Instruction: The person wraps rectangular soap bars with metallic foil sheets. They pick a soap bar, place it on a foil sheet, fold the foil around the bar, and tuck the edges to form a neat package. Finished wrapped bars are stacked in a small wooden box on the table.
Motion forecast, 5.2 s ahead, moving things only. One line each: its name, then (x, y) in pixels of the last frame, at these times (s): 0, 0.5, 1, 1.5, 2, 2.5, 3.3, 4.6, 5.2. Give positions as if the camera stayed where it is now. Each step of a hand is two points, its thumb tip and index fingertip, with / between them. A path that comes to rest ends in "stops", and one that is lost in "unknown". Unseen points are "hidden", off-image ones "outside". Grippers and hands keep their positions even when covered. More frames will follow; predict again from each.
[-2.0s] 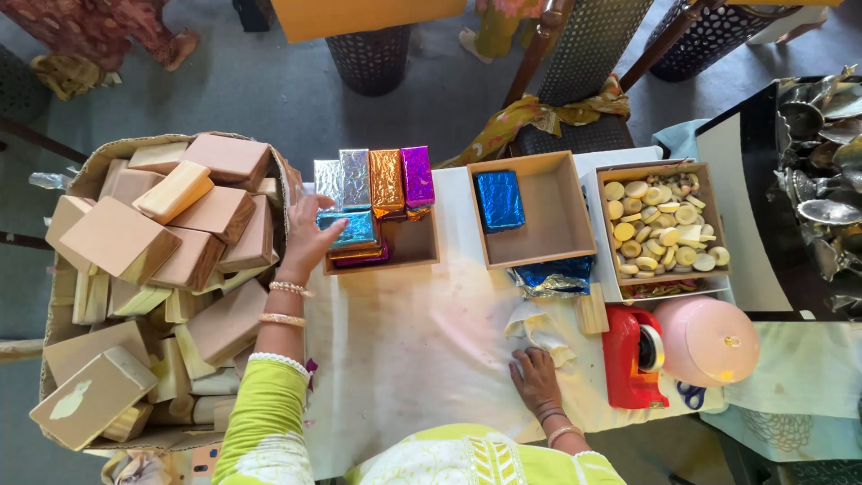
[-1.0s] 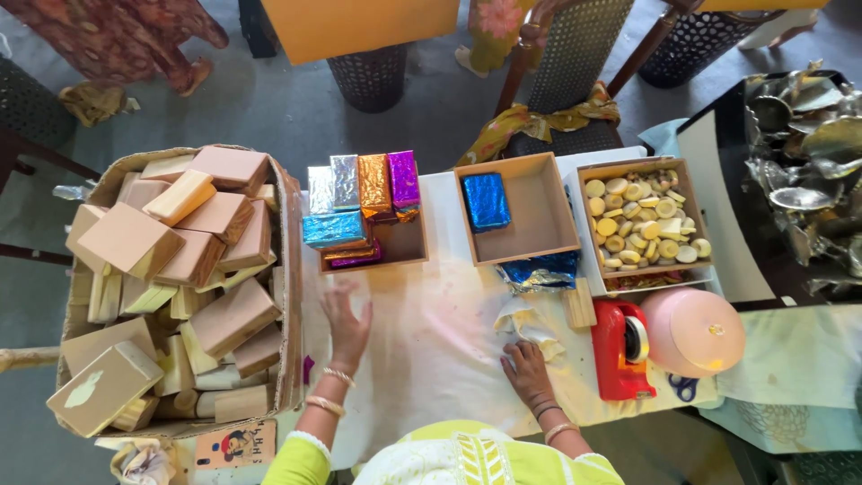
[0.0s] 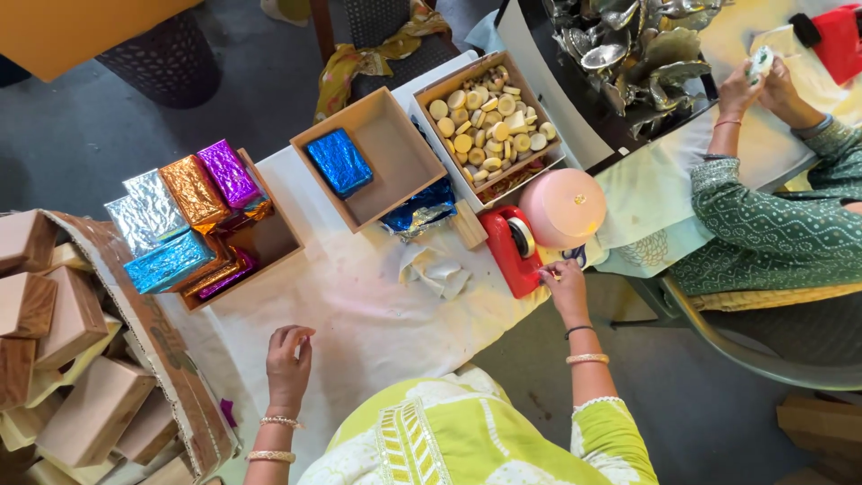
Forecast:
left hand: (307, 339)/(309, 331) (250, 314)/(248, 306) (203, 236)/(201, 209) (194, 220)/(217, 177) (221, 232)/(218, 181) (216, 233)/(222, 188) (215, 241)/(217, 188) (210, 238)/(209, 183) (205, 239)/(209, 184)
right hand: (541, 272)/(545, 269) (559, 283)/(571, 277) (559, 289)/(567, 288) (559, 294)/(565, 292) (561, 298)/(563, 296) (563, 299)/(564, 301) (462, 296)/(466, 293) (228, 233)/(232, 231) (238, 233)/(252, 224)

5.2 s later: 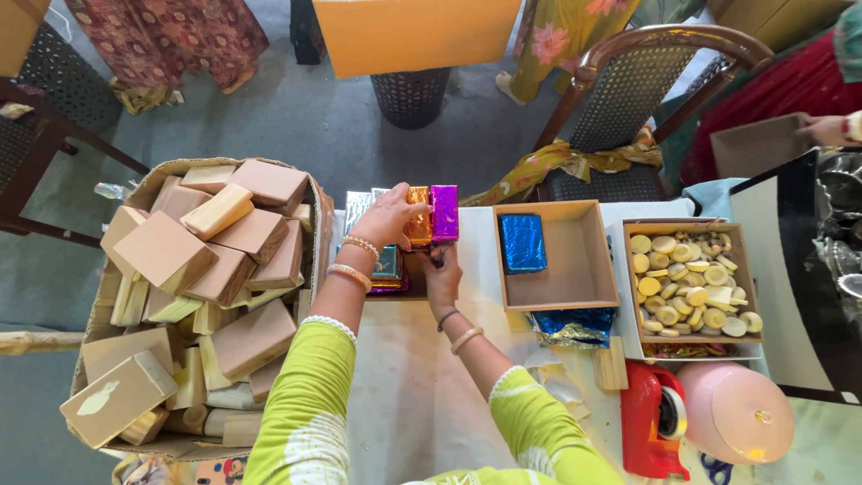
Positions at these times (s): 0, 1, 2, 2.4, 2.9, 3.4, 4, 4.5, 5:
small white wiping cloth: (559, 384) hidden (547, 368) (530, 394) (533, 394) (531, 399) (531, 404) (532, 401) (519, 395)
small wooden box with swivel lid: hidden hidden hidden hidden hidden hidden (141, 411) (332, 414) (441, 394)
left hand: (403, 249)/(432, 210) (394, 245)/(366, 221) (259, 431)/(260, 424) (229, 353)/(211, 337) (192, 388)/(183, 382) (213, 370)/(206, 358) (127, 414)/(108, 428) (303, 431)/(317, 409) (394, 406)/(404, 406)
right hand: (420, 253)/(435, 252) (447, 220)/(458, 196) (551, 376)/(556, 371) (532, 408)/(535, 404) (540, 410)/(542, 404) (540, 416)/(543, 409) (541, 422)/(544, 415) (542, 414)/(546, 414) (536, 400)/(540, 408)

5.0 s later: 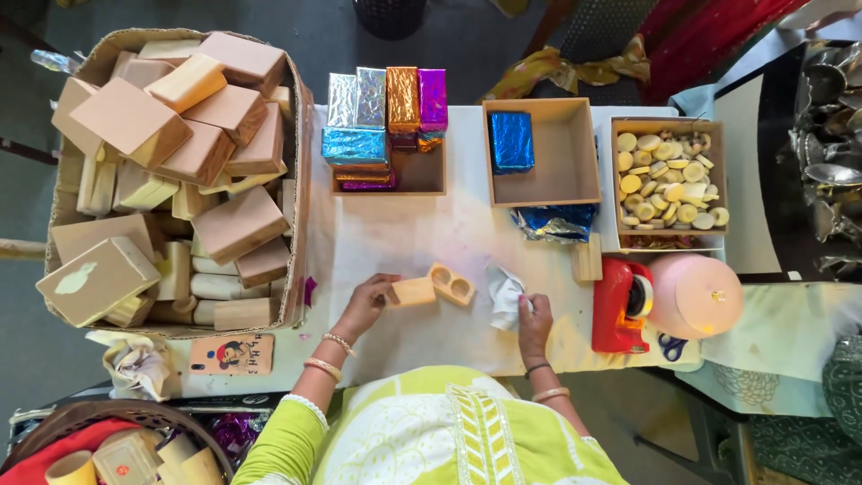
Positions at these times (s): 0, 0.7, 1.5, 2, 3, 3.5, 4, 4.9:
small white wiping cloth: (505, 296) (439, 267) (462, 282) (439, 281) (526, 301) (580, 314) (573, 318) (576, 322)
small wooden box with swivel lid: (432, 287) (416, 293) (432, 290) (420, 294) (456, 286) (450, 274) stops
left hand: (385, 302)/(396, 301) (402, 311)/(407, 281) (405, 310)/(410, 280) (407, 311)/(406, 280) (422, 301)/(419, 271) (503, 272)/(507, 254) (663, 227)/(685, 221) (662, 209)/(645, 212)
right hand: (522, 295)/(525, 303) (439, 292)/(429, 283) (452, 289)/(462, 282) (452, 309)/(433, 299) (532, 327)/(531, 311) (579, 340)/(587, 323) (578, 346)/(585, 325) (579, 347)/(588, 330)

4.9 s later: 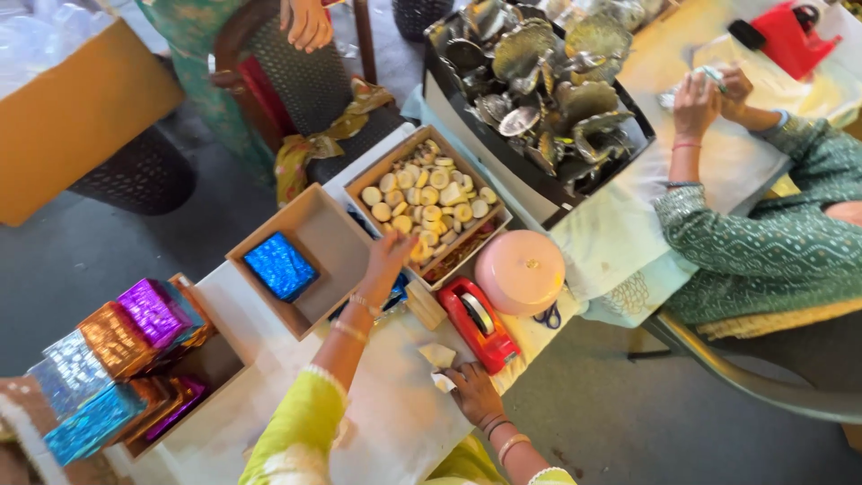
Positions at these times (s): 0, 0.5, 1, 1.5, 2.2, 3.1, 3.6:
small white wiping cloth: (439, 365) (406, 388) (284, 475) (345, 425) (341, 423) (347, 411) (340, 411)
small wooden box with swivel lid: (269, 444) (269, 444) (269, 444) (269, 444) (269, 444) (272, 448) (290, 432)
small round wooden cap: (414, 244) (334, 425) (325, 425) (315, 425) (313, 434) stops
left hand: (415, 239)/(409, 248) (346, 429)/(343, 441) (311, 442)/(320, 450) (315, 419)/(309, 424) (294, 417)/(314, 410) (306, 423)/(290, 396) (287, 446)/(258, 430)
right hand: (450, 391)/(444, 372) (423, 398)/(411, 378) (332, 471)/(309, 457) (382, 407)/(384, 396) (379, 414)/(385, 403) (376, 409)/(371, 381) (339, 445)/(327, 415)

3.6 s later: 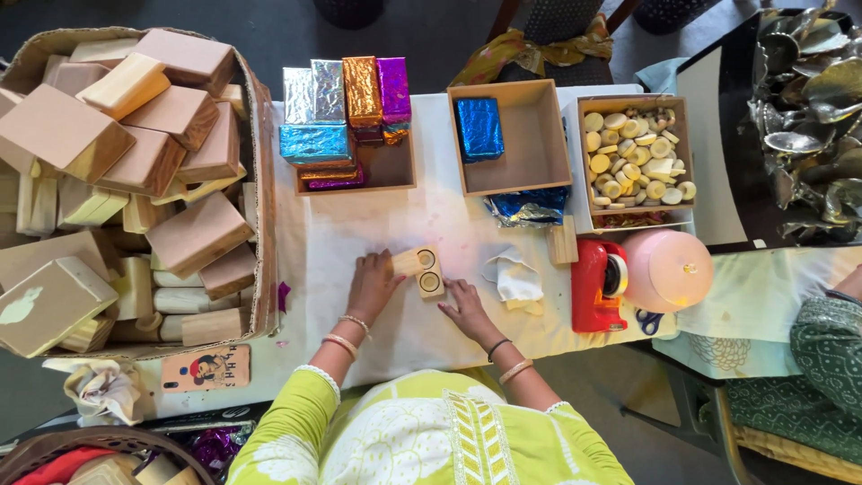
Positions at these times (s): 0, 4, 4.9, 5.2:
small wooden box with swivel lid: (420, 268) (368, 249) stops
purple and silver foil sheet: hidden (240, 428) (240, 450) (274, 452)
left hand: (403, 278)/(387, 251) (266, 465)/(262, 459) (263, 468)/(254, 478) (257, 450)/(263, 450)
right hand: (439, 305)/(443, 276) (494, 278)/(491, 264) (322, 381)/(301, 381) (271, 463)/(247, 445)

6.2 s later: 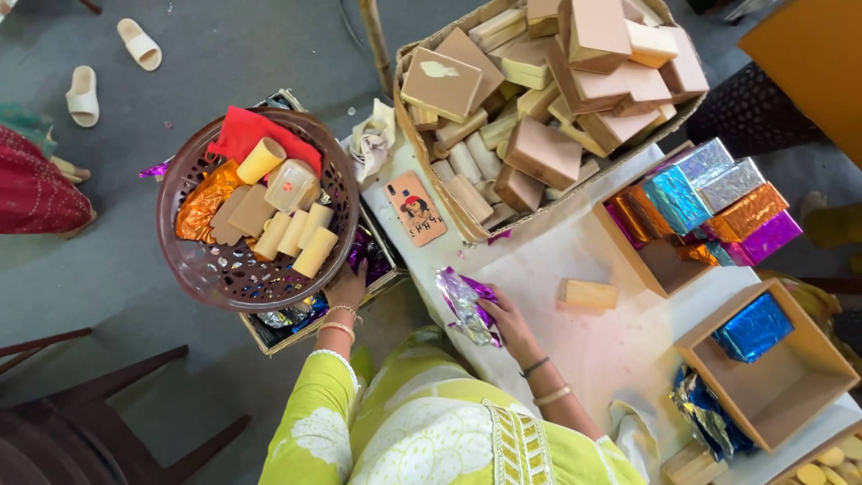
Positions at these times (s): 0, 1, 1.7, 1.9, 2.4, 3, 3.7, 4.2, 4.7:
purple and silver foil sheet: (469, 306) (512, 336) (544, 332) (557, 329) (578, 345) (572, 342) (562, 365) (535, 365) (546, 356)
left hand: (366, 260)/(334, 247) (502, 322)/(502, 275) (550, 304)/(539, 297) (553, 297)/(548, 293) (569, 289)/(560, 295) (563, 327)/(568, 304) (556, 351)/(557, 347) (567, 348)/(567, 344) (565, 319)/(562, 312)
right hand: (479, 300)/(472, 288) (543, 329)/(530, 314) (564, 356)/(577, 332) (591, 364)/(590, 357) (637, 390)/(646, 380) (594, 364)/(618, 359) (561, 370)/(584, 356) (584, 368)/(576, 366) (610, 380)/(603, 376)

